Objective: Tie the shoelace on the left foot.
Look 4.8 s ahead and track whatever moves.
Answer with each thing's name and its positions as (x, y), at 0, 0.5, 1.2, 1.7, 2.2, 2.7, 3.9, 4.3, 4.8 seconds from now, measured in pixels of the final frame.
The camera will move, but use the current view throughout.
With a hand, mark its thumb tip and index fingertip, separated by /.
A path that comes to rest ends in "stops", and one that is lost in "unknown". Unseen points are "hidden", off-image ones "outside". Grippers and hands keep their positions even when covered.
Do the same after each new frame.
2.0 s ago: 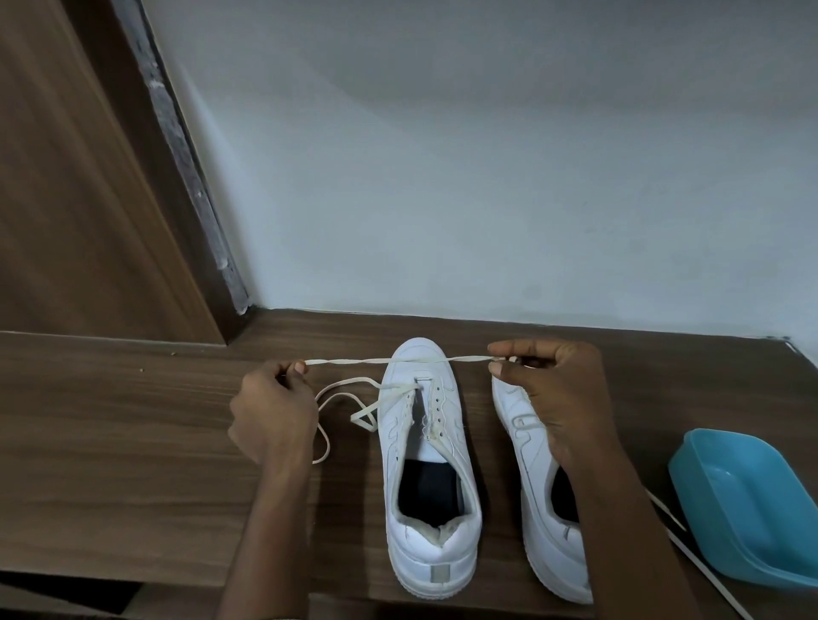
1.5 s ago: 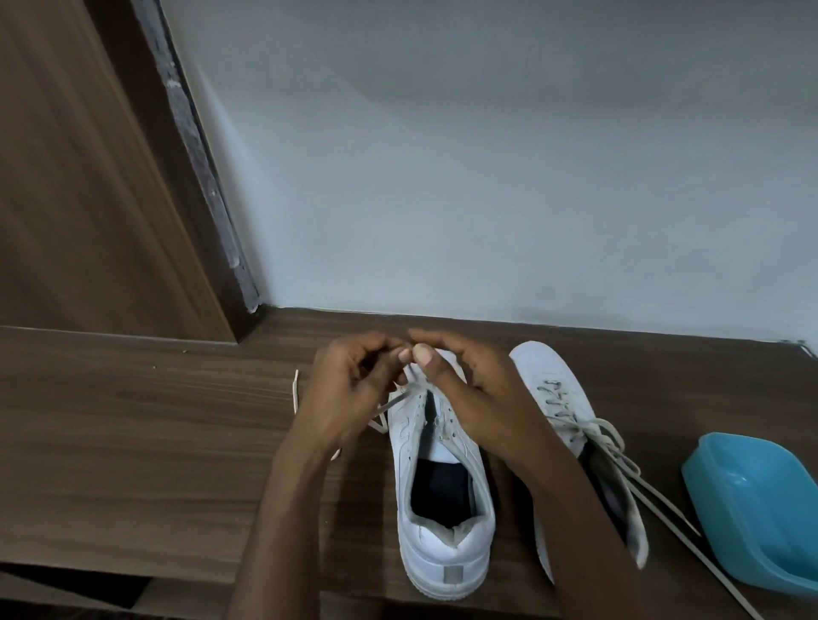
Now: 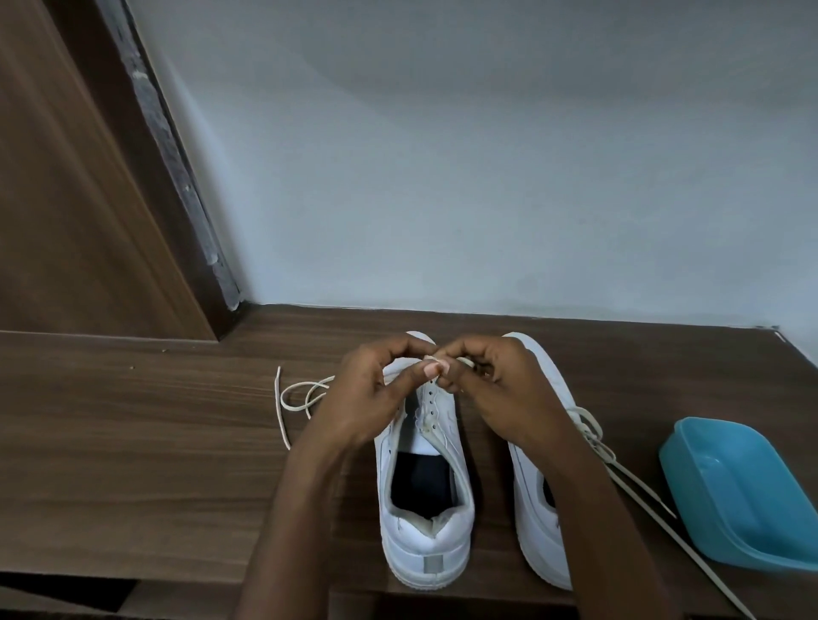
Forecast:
white shoelace: (320, 390) (414, 359) (302, 396) (307, 402) (311, 400) (313, 399) (313, 398) (441, 378) (415, 382)
left hand: (437, 362)/(441, 357) (397, 363)/(393, 374) (425, 370)/(428, 361) (412, 354)/(411, 360) (422, 365)/(424, 369) (424, 374)/(422, 380) (429, 380)/(422, 376) (428, 385)/(403, 361) (405, 393)/(378, 352)
right hand: (437, 358)/(432, 365) (469, 346)/(458, 342) (424, 367)/(438, 355) (405, 420)/(422, 356) (444, 391)/(444, 383) (459, 395)/(443, 378) (459, 377)/(451, 376) (559, 325)/(566, 328) (454, 371)/(453, 376)

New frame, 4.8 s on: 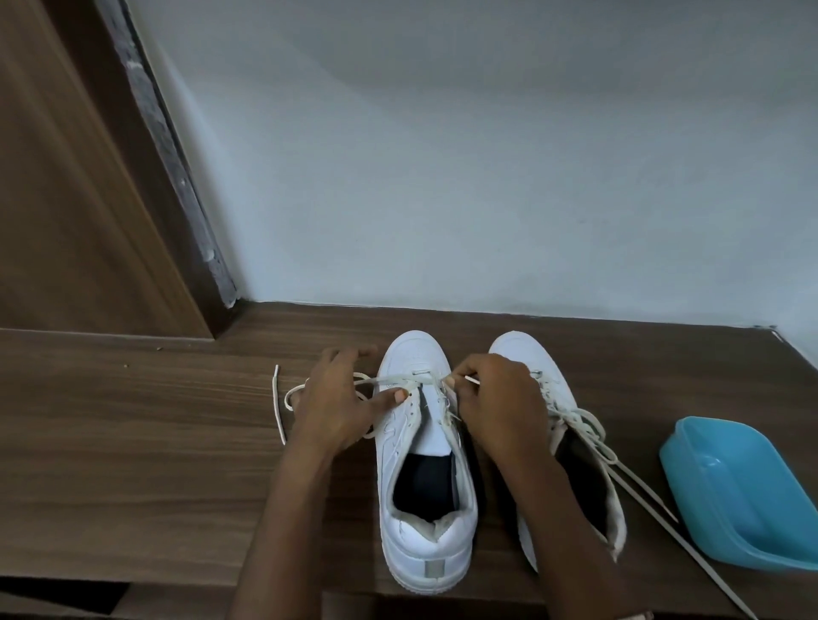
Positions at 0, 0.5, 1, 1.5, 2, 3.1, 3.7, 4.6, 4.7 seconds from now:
white shoelace: (415, 381) (430, 380) (428, 379) (437, 376) (431, 375) (427, 378) (427, 380) (458, 392) (458, 392)
left hand: (405, 392)/(377, 350) (402, 394)/(362, 346) (405, 395)/(364, 348) (404, 394)/(363, 351) (401, 395)/(387, 370) (349, 365)/(353, 370) (372, 340)/(368, 349) (400, 388)/(405, 370) (416, 384)/(416, 358)
right hand: (455, 370)/(454, 375) (547, 314)/(542, 334) (489, 359)/(480, 361) (482, 356)/(478, 329) (500, 363)/(492, 355) (500, 378)/(493, 367) (475, 353)/(485, 330) (450, 337)/(439, 340) (444, 343)/(436, 342)

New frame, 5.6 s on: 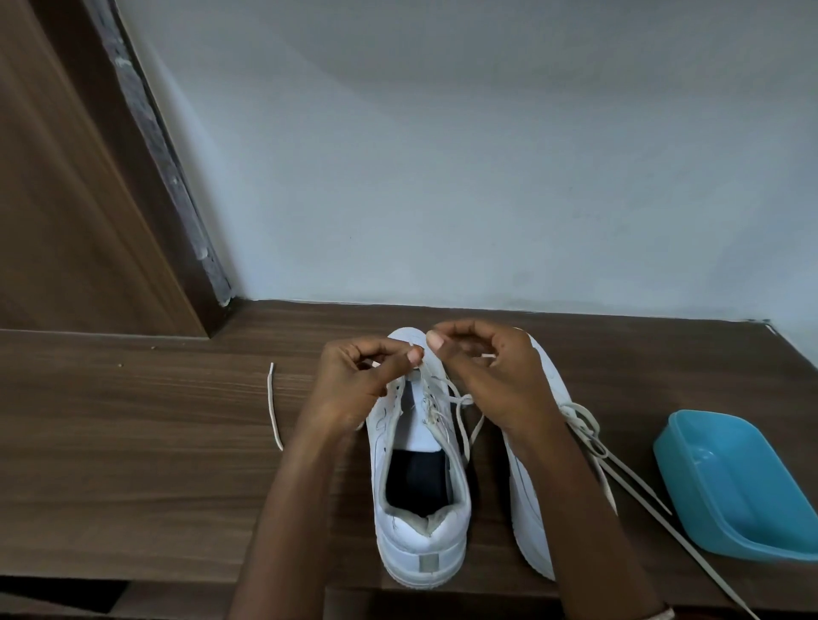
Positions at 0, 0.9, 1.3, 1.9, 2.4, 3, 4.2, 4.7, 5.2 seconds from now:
white shoelace: (454, 396) (407, 377) (402, 384) (399, 381) (390, 385) (349, 399) (359, 396) (328, 388) (357, 403)
left hand: (415, 354)/(415, 356) (386, 394)/(391, 396) (386, 395)/(390, 392) (384, 382)/(391, 390) (377, 375)/(382, 392) (355, 341)/(353, 356) (387, 389)/(384, 381) (272, 340)/(276, 349) (372, 386)/(371, 390)
right hand: (432, 335)/(434, 334) (413, 379)/(413, 375) (395, 390)/(393, 385) (393, 394)/(410, 384) (393, 394)/(410, 384) (398, 393)/(404, 373) (399, 393)/(407, 361) (397, 392)/(421, 354) (397, 393)/(421, 355)

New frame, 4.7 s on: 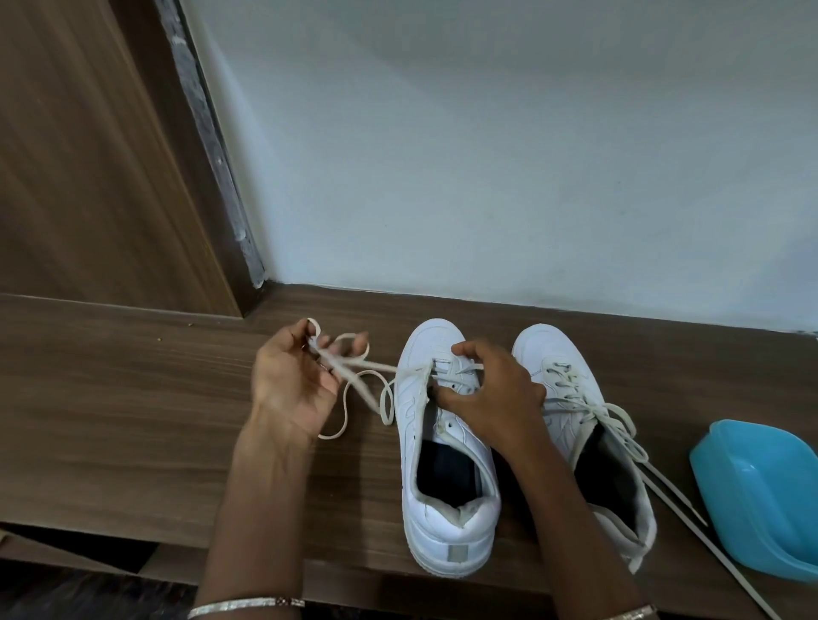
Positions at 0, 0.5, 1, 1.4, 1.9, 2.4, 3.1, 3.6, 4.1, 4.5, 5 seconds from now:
white shoelace: (362, 373) (389, 390) (366, 380) (385, 402) (377, 407) (359, 374) (363, 370) (373, 367) (365, 372) (364, 371) (327, 372)
left hand: (309, 323)/(314, 332) (405, 374)/(403, 378) (325, 331)/(329, 343) (409, 368)/(401, 366) (392, 360)/(401, 383) (357, 360)/(344, 361) (349, 335)/(356, 355) (359, 309)/(385, 326) (333, 305)/(362, 309) (307, 334)/(332, 336) (435, 344)/(449, 346)
right hand: (429, 382)/(454, 346) (429, 383)/(454, 347) (430, 387)/(451, 349) (426, 388)/(446, 350) (430, 386)/(449, 350) (431, 387)/(448, 351) (431, 343)/(420, 348) (372, 377)/(381, 387) (387, 360)/(385, 383) (455, 321)/(437, 350) (440, 355)/(443, 350)

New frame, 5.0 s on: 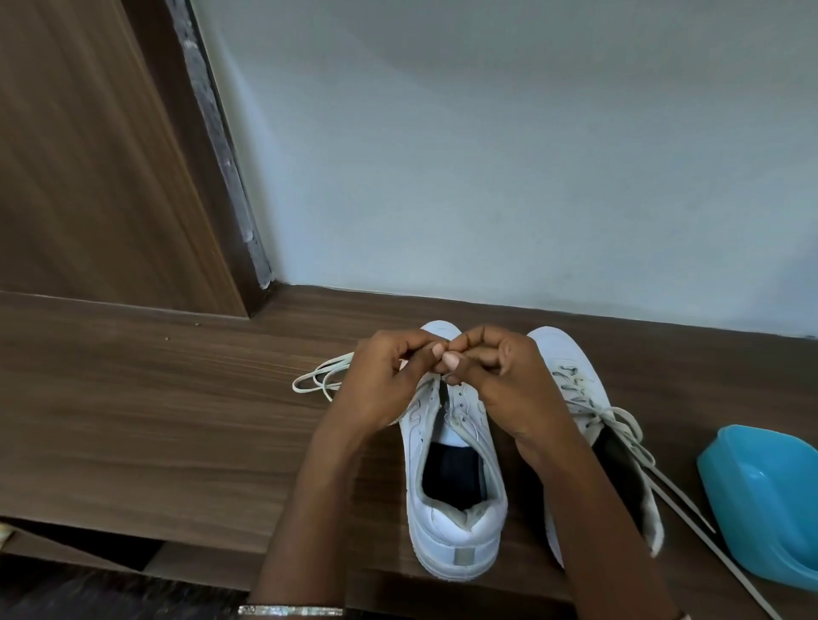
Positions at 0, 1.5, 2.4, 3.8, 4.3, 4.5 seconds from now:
white shoelace: (332, 373) (346, 379) (429, 376) (445, 372) (474, 379) (464, 378)
left hand: (440, 346)/(454, 348) (460, 377)/(459, 381) (393, 333)/(401, 341) (405, 375)/(416, 393) (401, 371)/(408, 386) (419, 368)/(418, 380)
right hand: (445, 357)/(448, 352) (478, 368)/(475, 384) (519, 337)/(517, 339) (494, 361)/(493, 371) (522, 334)/(532, 333) (470, 387)/(495, 401)

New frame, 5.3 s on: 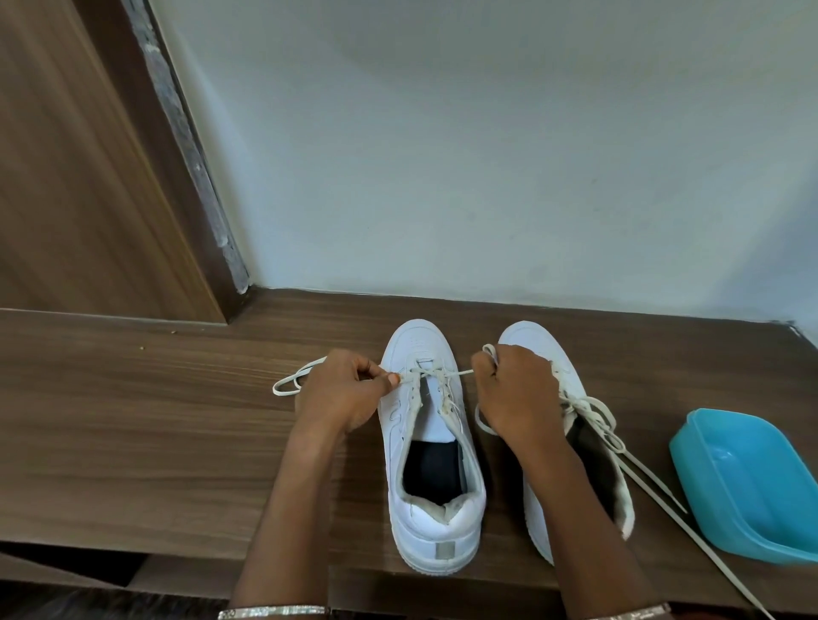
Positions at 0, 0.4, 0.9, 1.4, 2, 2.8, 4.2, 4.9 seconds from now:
white shoelace: (441, 373) (481, 388) (434, 375) (417, 378) (391, 394) (361, 389) (375, 382) (364, 413)
left hand: (400, 370)/(392, 384) (436, 384)/(410, 387) (396, 394)/(405, 398) (393, 394)/(400, 397) (394, 380)/(403, 392) (299, 323)/(306, 333) (356, 324)/(368, 350) (364, 372)/(377, 386)
right hand: (488, 349)/(496, 384) (508, 346)/(499, 302) (447, 375)/(439, 357) (435, 374)/(426, 373) (416, 387)/(416, 385) (416, 400)/(413, 370) (419, 397)/(421, 352) (418, 392)/(419, 356)

